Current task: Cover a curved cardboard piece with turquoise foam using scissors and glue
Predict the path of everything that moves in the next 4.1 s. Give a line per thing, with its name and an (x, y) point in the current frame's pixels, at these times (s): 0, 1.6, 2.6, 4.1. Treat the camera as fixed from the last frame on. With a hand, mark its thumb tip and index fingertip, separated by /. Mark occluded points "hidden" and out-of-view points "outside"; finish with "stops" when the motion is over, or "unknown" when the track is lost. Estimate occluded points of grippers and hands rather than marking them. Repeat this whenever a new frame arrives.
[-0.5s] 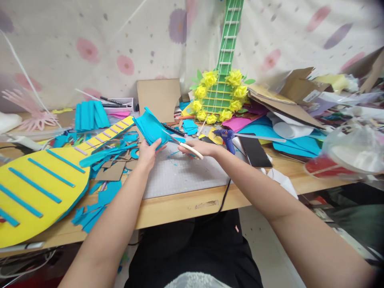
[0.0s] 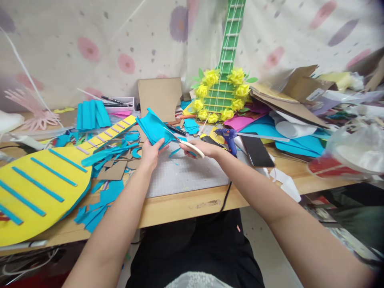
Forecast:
white-handled scissors: (185, 144) hidden (195, 146) (176, 124)
curved cardboard piece covered in turquoise foam: (154, 130) (157, 130) (157, 128) (176, 147)
left hand: (164, 138)/(159, 135) (168, 139)/(163, 136) (165, 139)/(160, 136) (173, 149)/(172, 148)

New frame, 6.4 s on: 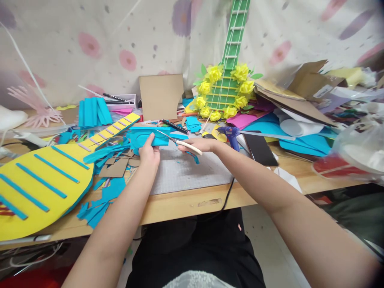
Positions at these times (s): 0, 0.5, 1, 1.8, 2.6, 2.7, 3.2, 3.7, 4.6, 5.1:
curved cardboard piece covered in turquoise foam: (148, 138) (150, 139) (151, 139) (154, 139) (155, 139) (155, 139) (158, 139) (159, 140) (160, 140) (162, 140)
left hand: (154, 133)/(148, 131) (156, 135)/(149, 133) (157, 135)/(149, 133) (160, 135)/(154, 133) (160, 135)/(154, 132) (160, 135)/(154, 132) (161, 136)/(157, 134) (163, 137)/(158, 133) (165, 138)/(161, 135) (167, 138)/(163, 136)

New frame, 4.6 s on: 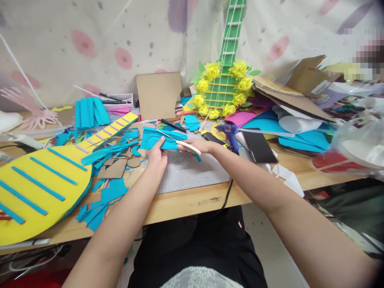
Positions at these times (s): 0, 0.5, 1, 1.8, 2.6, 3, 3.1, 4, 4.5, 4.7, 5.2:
white-handled scissors: (179, 142) (182, 142) (182, 143) (189, 143) (188, 145) (186, 143) (186, 143) (192, 140) (190, 139) (190, 139) (195, 139)
curved cardboard piece covered in turquoise foam: (159, 140) (161, 140) (162, 141) (161, 139) (163, 138) (167, 140) (167, 140) (169, 142) (172, 144) (172, 145) (171, 148)
left hand: (164, 137)/(159, 135) (166, 137)/(161, 136) (167, 138)/(162, 135) (166, 137)/(162, 137) (169, 137)/(164, 140) (176, 138)/(170, 137) (177, 138)/(171, 137) (178, 142)/(172, 141) (182, 144)/(175, 145) (181, 144)/(174, 145) (179, 149)/(174, 147)
right hand: (176, 149)/(185, 153) (179, 150)/(188, 152) (178, 150)/(187, 152) (187, 143)/(194, 155) (186, 142)/(191, 157) (183, 142)/(187, 154) (182, 142)/(187, 154) (190, 145)/(197, 149) (186, 144)/(193, 149) (188, 144)/(194, 148) (194, 145)/(201, 146)

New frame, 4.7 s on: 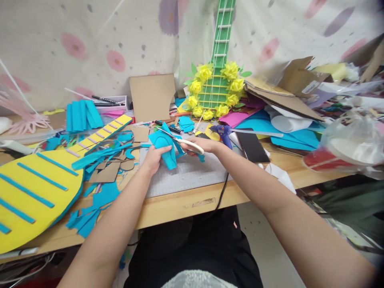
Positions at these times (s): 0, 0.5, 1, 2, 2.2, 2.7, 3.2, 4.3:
left hand: (173, 146)/(167, 147) (172, 151)/(167, 149) (173, 154)/(168, 153) (173, 154)/(168, 152) (173, 154)/(168, 152) (173, 155)/(168, 153) (174, 159)/(171, 154) (171, 160)/(169, 155)
right hand: (180, 147)/(187, 150) (186, 147)/(194, 148) (182, 149)/(187, 154) (182, 150)/(189, 150) (182, 151)/(190, 150) (184, 150)/(192, 149) stops

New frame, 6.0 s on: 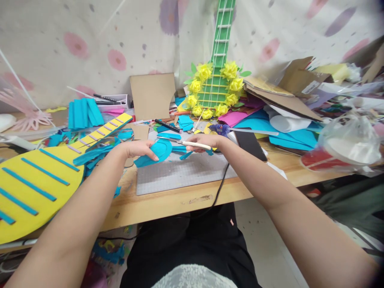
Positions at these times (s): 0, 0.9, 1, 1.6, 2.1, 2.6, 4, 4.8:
white-handled scissors: (188, 143) (186, 138) (184, 134) (175, 134) (175, 141) (170, 145) (173, 142) (169, 149)
curved cardboard piece covered in turquoise foam: hidden (155, 150) (155, 149) (153, 140) (154, 145) (152, 146) (151, 146) (149, 148)
right hand: (185, 151)/(192, 149) (182, 146)/(189, 145) (179, 142)/(185, 141) (175, 138)/(179, 139) (174, 143)/(178, 139) (167, 150)/(174, 147) (178, 146)/(180, 141) (152, 139)/(157, 143)

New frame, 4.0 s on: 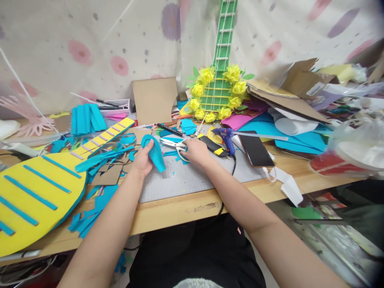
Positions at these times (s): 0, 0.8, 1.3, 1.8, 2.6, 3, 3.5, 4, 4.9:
white-handled scissors: (178, 147) (175, 157) (175, 157) (175, 157) (175, 157) (175, 157) (175, 157) hidden hidden
curved cardboard piece covered in turquoise foam: (154, 152) (152, 153) (162, 147) (149, 146) (148, 135) (152, 136) (149, 136) (145, 133) (147, 132)
dark blue hot glue gun: (226, 137) (226, 137) (226, 137) (226, 137) (226, 137) (226, 137) (230, 129) (172, 145) (171, 145)
left hand: (155, 139)/(154, 144) (155, 143)/(153, 145) (142, 136)/(135, 133) (155, 152)/(156, 147) (145, 140)/(143, 142) (147, 142)/(142, 136) (148, 144)/(143, 142) (146, 143)/(140, 144) (148, 143)/(139, 145)
right hand: (181, 151)/(183, 146) (155, 145)/(160, 148) (155, 141)/(160, 143) (156, 151)/(156, 150) (197, 144)/(200, 148) (220, 144)/(228, 142) (223, 132)/(225, 134) (166, 150)/(172, 155) (166, 152)/(169, 150)

